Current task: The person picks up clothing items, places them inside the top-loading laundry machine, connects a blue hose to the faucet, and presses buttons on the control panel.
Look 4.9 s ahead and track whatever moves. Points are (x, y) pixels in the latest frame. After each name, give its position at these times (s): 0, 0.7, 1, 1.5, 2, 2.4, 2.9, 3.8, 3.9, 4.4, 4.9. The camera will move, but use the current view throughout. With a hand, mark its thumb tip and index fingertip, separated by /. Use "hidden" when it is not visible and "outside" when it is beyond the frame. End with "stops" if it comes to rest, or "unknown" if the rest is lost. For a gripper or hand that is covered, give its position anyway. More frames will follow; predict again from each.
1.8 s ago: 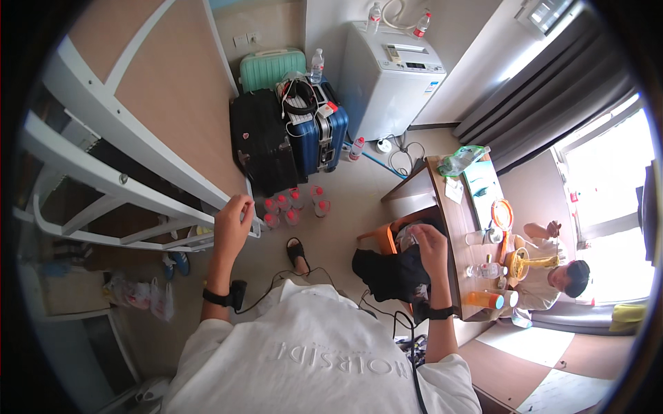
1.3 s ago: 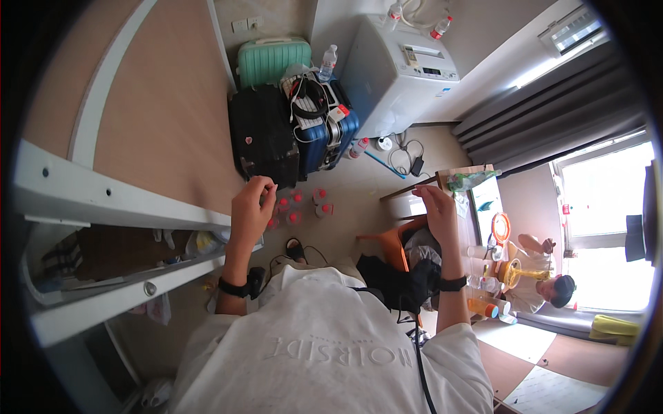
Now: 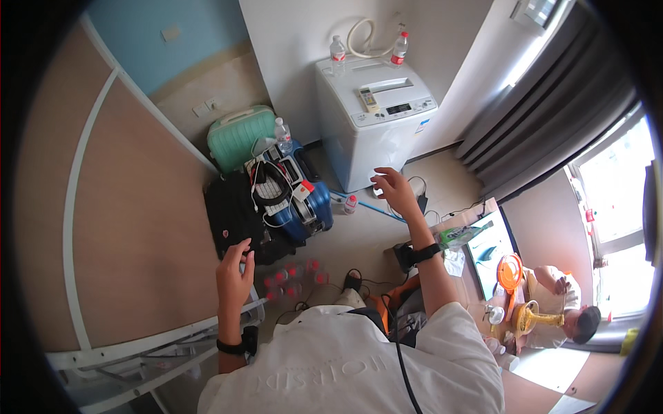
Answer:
left hand: (250, 252)/(248, 239) (269, 320)/(271, 311) (270, 336)/(273, 331) (240, 293)/(242, 282) (213, 264)/(211, 254) (251, 218)/(250, 210) (307, 155)/(305, 151) (318, 137)/(318, 135) (316, 141)/(316, 139) (339, 164)/(338, 165) (342, 182)/(341, 187)
right hand: (376, 176)/(373, 170) (370, 214)/(371, 207) (353, 251)/(355, 243) (303, 164)/(307, 157) (307, 32)/(316, 34) (346, 72)/(346, 75) (355, 109)/(355, 111) (358, 126)/(358, 124) (357, 126)/(357, 126) (360, 117)/(356, 110) (358, 126)/(351, 118)

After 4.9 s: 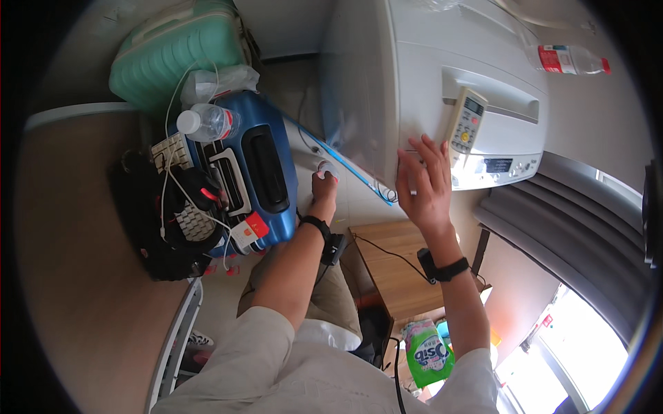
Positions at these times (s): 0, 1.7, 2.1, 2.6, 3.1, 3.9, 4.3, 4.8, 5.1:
grey power plug with cord: (316, 151) (316, 151) (324, 148) (309, 148) (296, 155) (289, 123) (299, 152) (289, 189) (290, 187)
left hand: (327, 167)/(322, 168) (322, 153)/(327, 152) (335, 155)/(338, 157) (314, 150)/(315, 147) (305, 157)/(299, 160) (288, 116)/(293, 117) (288, 127)/(294, 126) (288, 159)/(294, 149) (294, 162)/(298, 149)
right hand: (404, 164)/(401, 145) (475, 146)/(522, 138) (484, 150)/(515, 138) (469, 150)/(508, 134) (459, 149)/(504, 129) (432, 138)/(467, 110) (438, 136)/(473, 110) (348, 236)/(352, 214) (314, 155)/(327, 139)

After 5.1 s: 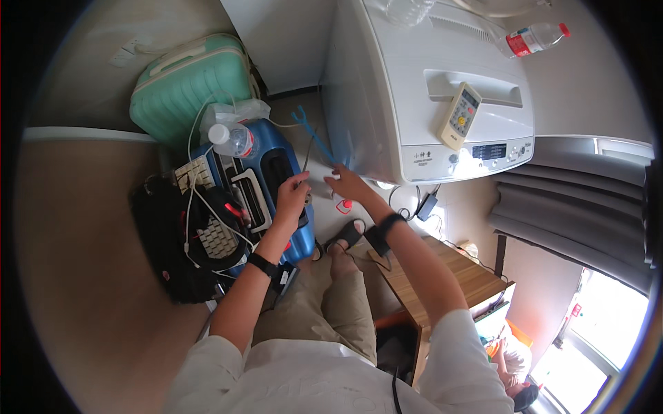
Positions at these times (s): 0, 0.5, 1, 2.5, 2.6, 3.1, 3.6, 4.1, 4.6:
blue forked clothes pole: (329, 157) (315, 147) (321, 153) (352, 180) (368, 182) (464, 233) (517, 221) (518, 202) (529, 201)
grey power plug with cord: (306, 194) (295, 215) (310, 207) (321, 198) (321, 196) (323, 182) (308, 169) (288, 153) (297, 119)
left hand: (307, 182)/(309, 171) (293, 198)/(299, 183) (307, 191)/(307, 176) (317, 187)/(306, 165) (317, 185)/(308, 165) (320, 166)/(320, 141) (307, 148)/(308, 125) (286, 120)/(284, 98) (281, 120)/(294, 89)
right hand: (324, 176)/(334, 161) (312, 155)/(314, 149) (323, 166)/(325, 164) (343, 198)/(349, 196) (353, 198)/(359, 196) (420, 230)/(423, 224) (446, 189)/(448, 188) (426, 176)/(438, 178) (437, 178)/(449, 179)

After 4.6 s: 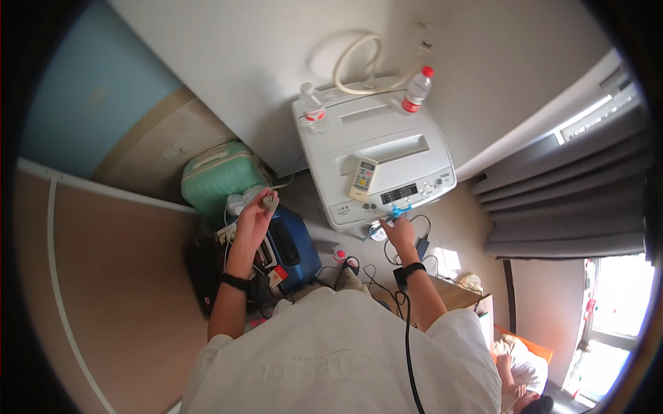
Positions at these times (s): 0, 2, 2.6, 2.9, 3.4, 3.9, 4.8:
blue forked clothes pole: (394, 216) (398, 226) (387, 240) (383, 242) (379, 243) (414, 242) (386, 224)
grey power plug with cord: (269, 202) (164, 170) (174, 161) (176, 160) (175, 160) (189, 152) (169, 159)
left hand: (263, 203)/(267, 188) (160, 170)/(168, 171) (170, 159)/(176, 160) (173, 159)/(178, 159) (171, 158)/(179, 159) (183, 165)/(178, 160) (162, 204)/(172, 188)
right hand: (378, 220)/(392, 219) (399, 206)/(400, 207) (411, 215)/(410, 217) (412, 216)/(413, 219) (411, 228)/(417, 222) (405, 221)/(406, 220) (383, 213)/(386, 222)

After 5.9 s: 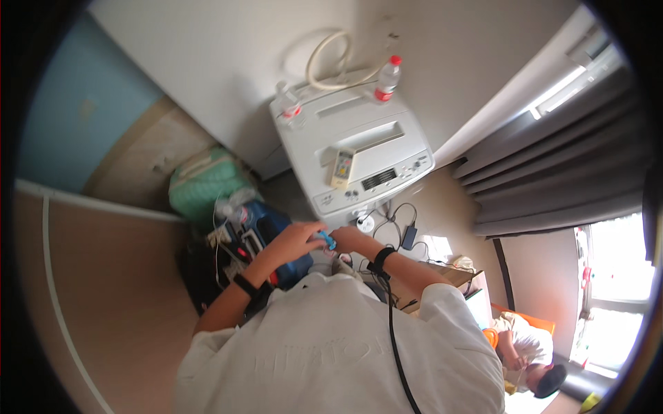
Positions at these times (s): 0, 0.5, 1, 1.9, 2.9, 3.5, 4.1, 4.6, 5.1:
blue forked clothes pole: (329, 242) (320, 250) (299, 236) (261, 230) (269, 233) (272, 238) stops
left hand: (324, 243)/(327, 227) (312, 243)/(313, 237) (287, 225)/(286, 220) (248, 230)/(248, 226) (255, 227)/(260, 226) (252, 238)/(253, 231) (248, 242)/(241, 229) (240, 232)/(240, 232) (243, 233)/(237, 230)
right hand: (332, 248)/(335, 243) (325, 254)/(326, 246) (331, 230)/(332, 216) (328, 225)/(331, 215) (300, 235)/(301, 223) (291, 240)/(292, 228) (296, 242)/(296, 229) stops

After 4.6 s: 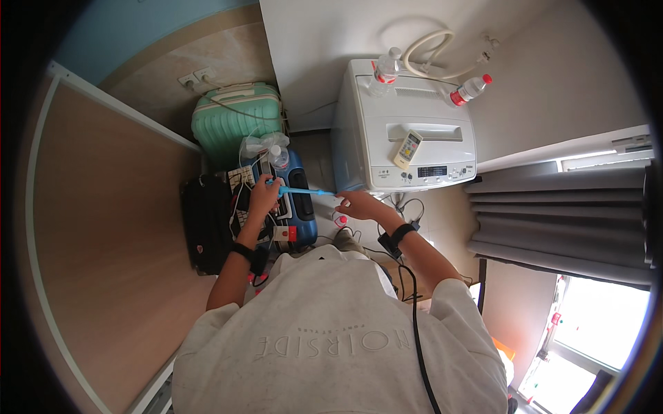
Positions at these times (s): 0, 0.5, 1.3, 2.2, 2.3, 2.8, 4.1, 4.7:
blue forked clothes pole: (308, 191) (308, 192) (313, 196) (333, 125) (334, 124) (330, 101) (322, 94) (325, 91)
left hand: (278, 176)/(275, 176) (285, 179)/(274, 173) (293, 192)/(289, 188) (329, 90)/(323, 95) (329, 86)/(323, 91) (330, 71)/(324, 76) (315, 46)/(309, 51) (319, 47)/(308, 48)
right hand: (337, 207)/(338, 195) (339, 206)/(339, 194) (341, 205)/(341, 193) (385, 175)/(384, 169) (387, 174)/(386, 167) (392, 189)/(392, 182) (391, 197)/(391, 191) (390, 198)/(390, 191)

